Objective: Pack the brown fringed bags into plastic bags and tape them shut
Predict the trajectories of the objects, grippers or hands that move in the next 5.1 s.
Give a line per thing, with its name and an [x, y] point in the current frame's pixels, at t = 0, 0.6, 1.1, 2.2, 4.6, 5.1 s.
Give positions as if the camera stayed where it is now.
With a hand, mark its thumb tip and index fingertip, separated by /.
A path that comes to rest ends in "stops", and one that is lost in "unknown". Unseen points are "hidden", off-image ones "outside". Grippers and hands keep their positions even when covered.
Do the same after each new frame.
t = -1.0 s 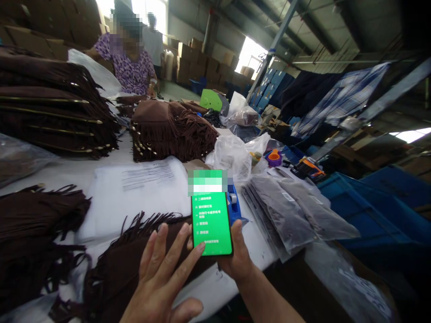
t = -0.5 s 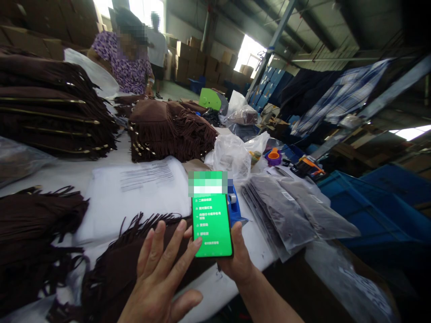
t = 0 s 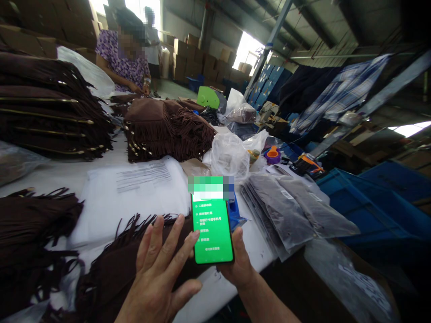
smartphone: [212, 221] [219, 224] [220, 225] [219, 221] hidden hidden
left hand: [196, 273]/[197, 236] [205, 259]/[206, 225] [206, 251]/[209, 219] [208, 250]/[211, 218] unknown
right hand: [237, 226]/[202, 224] [245, 228]/[205, 229] [246, 229]/[208, 235] [242, 227]/[208, 227] unknown

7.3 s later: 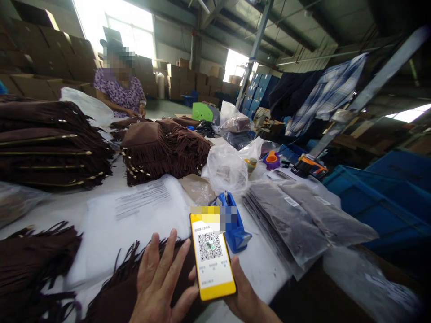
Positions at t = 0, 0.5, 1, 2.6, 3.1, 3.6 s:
smartphone: [211, 253] [226, 250] [247, 245] hidden hidden [196, 216]

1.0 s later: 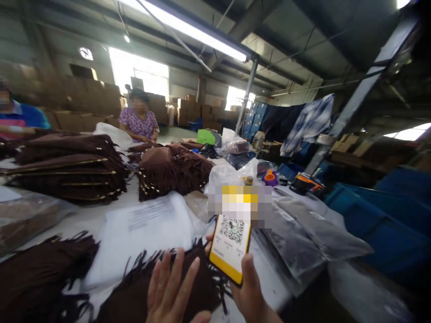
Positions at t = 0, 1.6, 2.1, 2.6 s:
smartphone: [232, 233] hidden hidden [198, 213]

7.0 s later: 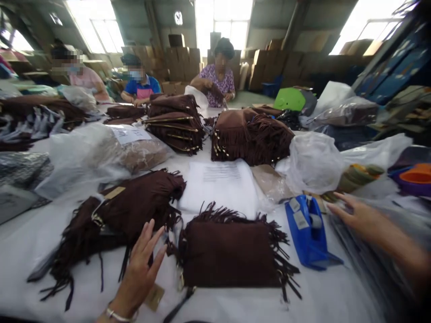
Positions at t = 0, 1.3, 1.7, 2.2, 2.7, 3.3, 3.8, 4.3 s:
left hand: [164, 248]/[163, 227] [162, 290]/[168, 274] [184, 252]/[179, 262] [162, 280]/[164, 273] outside/[147, 302] [165, 278]/[165, 279] [162, 248]/[179, 237] [140, 293]/[153, 279]
right hand: [326, 199]/[327, 194] [208, 296]/[192, 278] [192, 282]/[183, 278] [176, 285]/[169, 274] outside/[160, 313] [207, 282]/[205, 270] [189, 298]/[181, 280] [196, 296]/[191, 275]

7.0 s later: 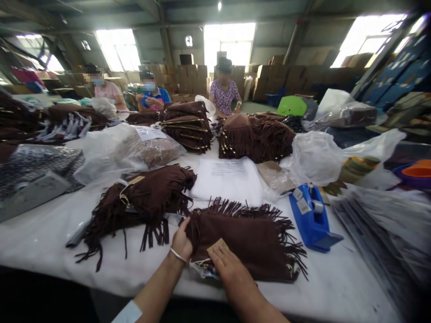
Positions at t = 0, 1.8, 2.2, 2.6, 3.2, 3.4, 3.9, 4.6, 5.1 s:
brown fringed bag: [241, 244] [232, 241] [238, 242] [232, 234] [230, 228] [232, 233] [228, 225] [231, 238] [237, 232]
left hand: [196, 216]/[203, 215] [296, 314]/[294, 287] [201, 212]/[200, 216] [219, 195]/[224, 203] [230, 215]/[237, 208] [234, 243]/[245, 227] [222, 227]/[229, 224] [214, 218]/[218, 218] [212, 247]/[223, 241]
right hand: [219, 267]/[209, 252] [260, 251]/[258, 228] [299, 225]/[289, 230] [260, 200]/[252, 215] [252, 201]/[245, 208] [248, 192]/[240, 207] [249, 251]/[235, 233] [243, 234]/[233, 226] [236, 222]/[228, 212]

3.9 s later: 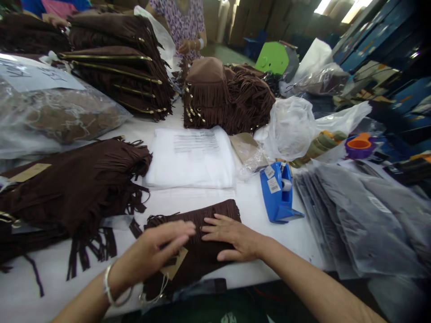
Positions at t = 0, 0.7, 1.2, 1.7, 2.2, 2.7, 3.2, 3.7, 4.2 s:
brown fringed bag: [192, 242] [195, 261] [204, 258] [211, 252] [221, 241] stops
clear plastic bag with printed text: [192, 157] [192, 157] [192, 157] [192, 157] [196, 157] [199, 159] [198, 159] [198, 162] [204, 167]
left hand: [184, 240]/[195, 230] [176, 224]/[182, 218] [174, 260]/[188, 251] [182, 208]/[188, 200] [195, 174]/[192, 175] [202, 170]/[195, 174] [204, 171]/[198, 173] [184, 143]/[185, 145] [163, 183]/[166, 186]
right hand: [219, 267]/[202, 244] [212, 240]/[200, 231] [203, 228]/[194, 215] [213, 248]/[205, 229] [212, 249]/[205, 227] [216, 197]/[211, 191] [205, 165]/[205, 170] [203, 181]/[205, 187] [250, 190]/[240, 184]

